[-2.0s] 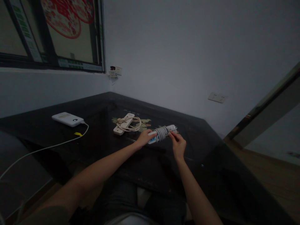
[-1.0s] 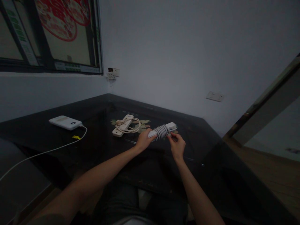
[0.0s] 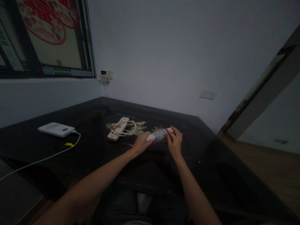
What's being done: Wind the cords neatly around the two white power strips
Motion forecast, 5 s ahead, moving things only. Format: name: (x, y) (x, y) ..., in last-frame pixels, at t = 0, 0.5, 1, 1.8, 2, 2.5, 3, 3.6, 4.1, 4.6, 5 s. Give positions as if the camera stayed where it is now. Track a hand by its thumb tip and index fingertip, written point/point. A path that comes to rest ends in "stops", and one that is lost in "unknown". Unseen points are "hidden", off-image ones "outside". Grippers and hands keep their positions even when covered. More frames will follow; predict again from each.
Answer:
white power strip with blue label and grey cord: (160, 135) (160, 134) (163, 137) (167, 140) (167, 140) (164, 138) (161, 133) (162, 134) (162, 133) (160, 132) (158, 130)
left hand: (154, 140)/(153, 137) (155, 137)/(152, 137) (157, 139)/(155, 141) (160, 142)/(161, 144) (160, 142)/(161, 144) (159, 141)/(159, 147) (158, 142)/(158, 142) (158, 142)/(156, 145) (158, 142)/(157, 143) (157, 140)/(158, 140) (156, 139)/(154, 137)
right hand: (167, 134)/(165, 130) (169, 133)/(170, 125) (172, 130)/(164, 130) (174, 132)/(168, 129) (175, 131)/(168, 128) (175, 130)/(166, 130) (158, 140)/(159, 135) (158, 140)/(160, 135) (161, 138)/(161, 134) (162, 137)/(161, 134) (161, 136)/(158, 134)

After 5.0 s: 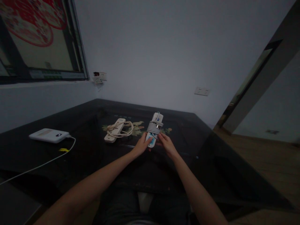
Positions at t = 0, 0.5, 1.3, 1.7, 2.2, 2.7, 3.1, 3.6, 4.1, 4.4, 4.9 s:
white power strip with blue label and grey cord: (154, 129) (160, 129) (188, 136) (186, 139) stops
left hand: (153, 138)/(151, 136) (157, 149)/(155, 135) (153, 146)/(156, 141) (154, 146)/(156, 143) (154, 147)/(156, 143) (154, 146)/(156, 143) (153, 146)/(156, 143) (151, 139)/(154, 135) (116, 120)/(116, 116) (116, 126)/(115, 124) (118, 128)/(116, 123)
right hand: (157, 135)/(155, 133) (153, 139)/(159, 132) (186, 140)/(193, 137) (184, 142)/(191, 140) (183, 142)/(194, 137) (186, 143)/(192, 136) (185, 143)/(192, 136) (188, 137)/(193, 136) (185, 134)/(184, 133) (173, 136)/(172, 136) (152, 144)/(150, 144)

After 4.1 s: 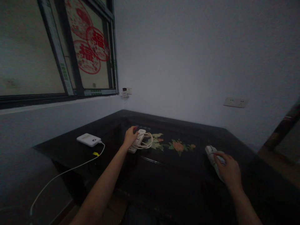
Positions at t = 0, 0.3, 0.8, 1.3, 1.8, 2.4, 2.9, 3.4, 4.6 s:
white power strip with cream cord: (137, 141) (137, 140) (137, 141) (153, 148) (176, 165) (174, 165) (173, 166) (173, 167) (172, 168)
left hand: (137, 132)/(138, 128) (137, 137)/(136, 135) (139, 139)/(137, 134) (155, 148)/(155, 142) (179, 163)/(177, 161) (172, 167)/(172, 161) (171, 155)/(171, 155) (173, 154)/(172, 153) (188, 160)/(189, 157)
right hand: (214, 156)/(213, 155) (198, 156)/(196, 155) (172, 162)/(170, 161) (178, 158)/(177, 154) (190, 159)/(189, 160) (189, 158)/(188, 160) (187, 156)/(186, 159) (193, 159)/(192, 160) (190, 160)/(186, 157)

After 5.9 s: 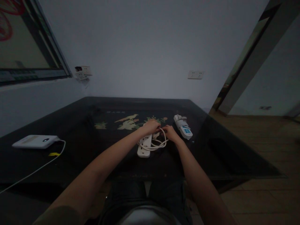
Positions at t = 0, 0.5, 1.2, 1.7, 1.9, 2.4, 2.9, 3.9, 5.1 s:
white power strip with cream cord: (146, 141) (140, 145) (138, 145) (138, 143) (138, 141) (138, 141) (138, 141) (142, 143) (141, 142)
left hand: (160, 130)/(159, 130) (157, 131)/(155, 127) (155, 133)/(158, 129) (150, 143)/(152, 142) (153, 155)/(154, 152) (146, 155)/(148, 152) (143, 155)/(144, 153) (142, 178)/(141, 174) (155, 167)/(153, 167)
right hand: (162, 135)/(160, 131) (165, 133)/(166, 133) (168, 131)/(171, 131) (171, 131)/(170, 131) (166, 132)/(163, 132) (163, 144)/(161, 144) (152, 152)/(152, 151) (162, 143)/(160, 143) (161, 147)/(158, 147)

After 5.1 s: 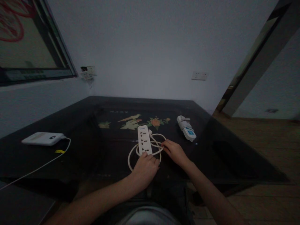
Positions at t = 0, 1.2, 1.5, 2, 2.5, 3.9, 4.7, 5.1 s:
white power strip with cream cord: (145, 142) (146, 145) (146, 145) (145, 146) (145, 143) (146, 144) (152, 144) (152, 143)
left hand: (158, 167)/(156, 167) (160, 136)/(156, 133) (161, 142)/(158, 139) (162, 139)/(159, 138) (165, 167)/(163, 168) (105, 114)/(105, 119) (109, 127)/(109, 128) (134, 142)/(133, 139)
right hand: (164, 147)/(161, 147) (164, 147)/(162, 147) (164, 147)/(162, 147) (164, 147)/(161, 147) (164, 147)/(162, 147) (166, 147)/(163, 147) (172, 148)/(168, 148) (174, 149)/(168, 144)

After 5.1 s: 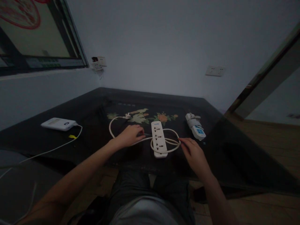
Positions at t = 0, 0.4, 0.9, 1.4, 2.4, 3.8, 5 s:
white power strip with cream cord: (159, 139) (158, 138) (158, 138) (153, 139) (153, 139) (160, 139) (168, 136)
left hand: (141, 135)/(140, 133) (146, 139)/(143, 140) (144, 136)/(145, 137) (155, 117)/(155, 117) (140, 92)/(137, 93) (142, 132)/(146, 130) unknown
right hand: (181, 146)/(175, 141) (153, 156)/(158, 141) (154, 152)/(159, 141) (154, 157)/(154, 142) (153, 158)/(156, 143) (162, 156)/(167, 137) (172, 150)/(176, 135)

